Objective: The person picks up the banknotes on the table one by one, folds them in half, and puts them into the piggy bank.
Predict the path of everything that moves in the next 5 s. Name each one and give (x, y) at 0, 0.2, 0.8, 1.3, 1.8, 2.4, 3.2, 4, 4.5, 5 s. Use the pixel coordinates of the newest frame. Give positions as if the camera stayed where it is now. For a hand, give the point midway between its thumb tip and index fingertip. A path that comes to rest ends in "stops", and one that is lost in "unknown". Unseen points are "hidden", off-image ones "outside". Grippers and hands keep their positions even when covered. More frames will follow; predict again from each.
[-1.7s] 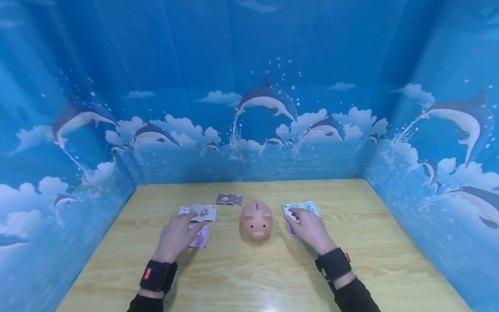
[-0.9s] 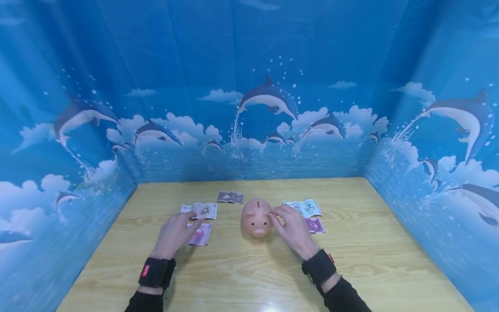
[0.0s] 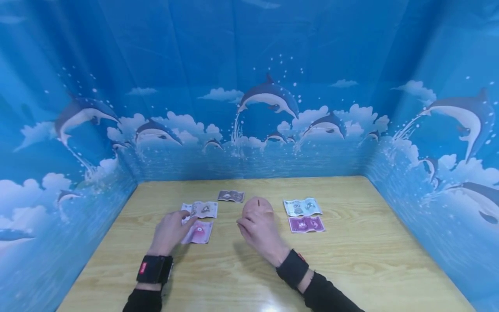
pink banknote: (196, 232) (196, 232) (196, 232) (194, 232) (194, 231) (197, 229) (206, 214) (214, 208) stops
left hand: (191, 216) (190, 219) (178, 225) (175, 226) (176, 227) (184, 215) (193, 203) (207, 211) (212, 209) (206, 203)
right hand: (237, 225) (230, 234) (218, 242) (206, 240) (208, 242) (209, 234) (222, 213) (224, 211) (222, 210) (220, 208)

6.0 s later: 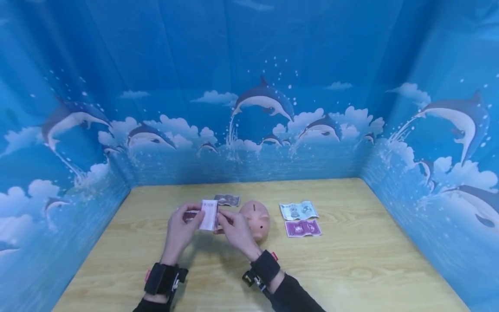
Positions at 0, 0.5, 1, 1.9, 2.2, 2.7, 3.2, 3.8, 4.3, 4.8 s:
left hand: (201, 210) (202, 210) (203, 212) (201, 208) (202, 209) (206, 211) (213, 212) stops

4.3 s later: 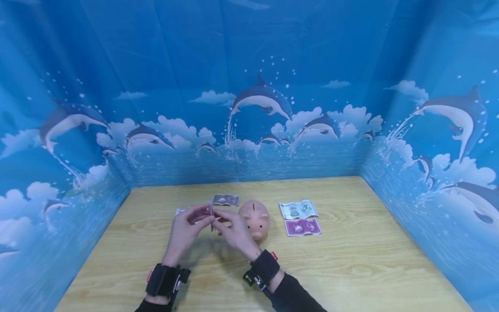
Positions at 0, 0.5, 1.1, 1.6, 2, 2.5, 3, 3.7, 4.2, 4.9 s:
left hand: (210, 212) (210, 212) (212, 212) (212, 212) (212, 212) (212, 214) (211, 214) (211, 216) (213, 217) (215, 221)

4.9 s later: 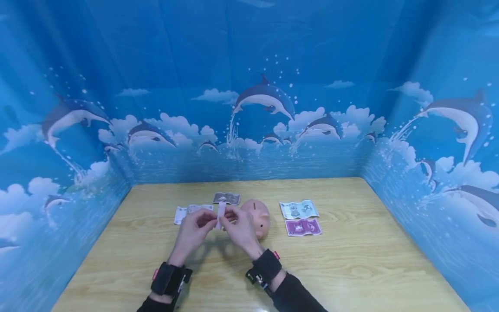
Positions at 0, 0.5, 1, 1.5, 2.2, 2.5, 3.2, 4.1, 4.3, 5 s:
pink banknote: (221, 214) (224, 214) (228, 210) (227, 210) (226, 209) (227, 209) (230, 210) (245, 212) (248, 211) (265, 201)
left hand: (216, 220) (220, 220) (222, 219) (223, 220) (223, 218) (223, 218) (227, 217) (239, 221) (238, 219) (242, 211)
right hand: (219, 216) (220, 216) (224, 210) (222, 211) (220, 213) (220, 212) (223, 214) (239, 220) (244, 216) (259, 204)

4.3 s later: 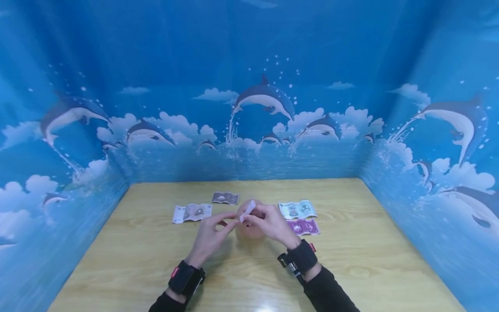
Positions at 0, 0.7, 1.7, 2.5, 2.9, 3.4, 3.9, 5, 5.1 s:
pink banknote: (247, 211) (264, 200) (261, 201) (259, 201) (258, 200) (254, 198) stops
left hand: (237, 219) (241, 211) (253, 210) stops
right hand: (243, 216) (259, 204) (257, 205) (255, 204) (253, 203) (250, 205) (249, 205) (250, 195) (251, 195)

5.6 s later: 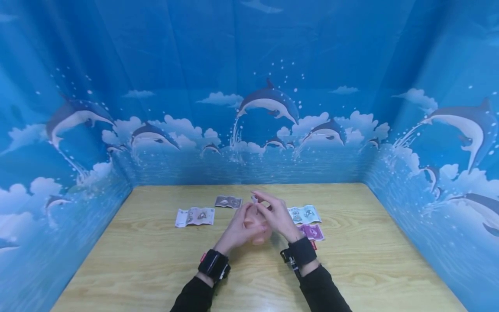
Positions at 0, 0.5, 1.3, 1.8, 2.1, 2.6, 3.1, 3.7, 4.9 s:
right hand: (253, 199) (253, 201) (254, 203) (254, 203) (254, 204) (254, 204) (254, 205) (253, 208) (253, 212)

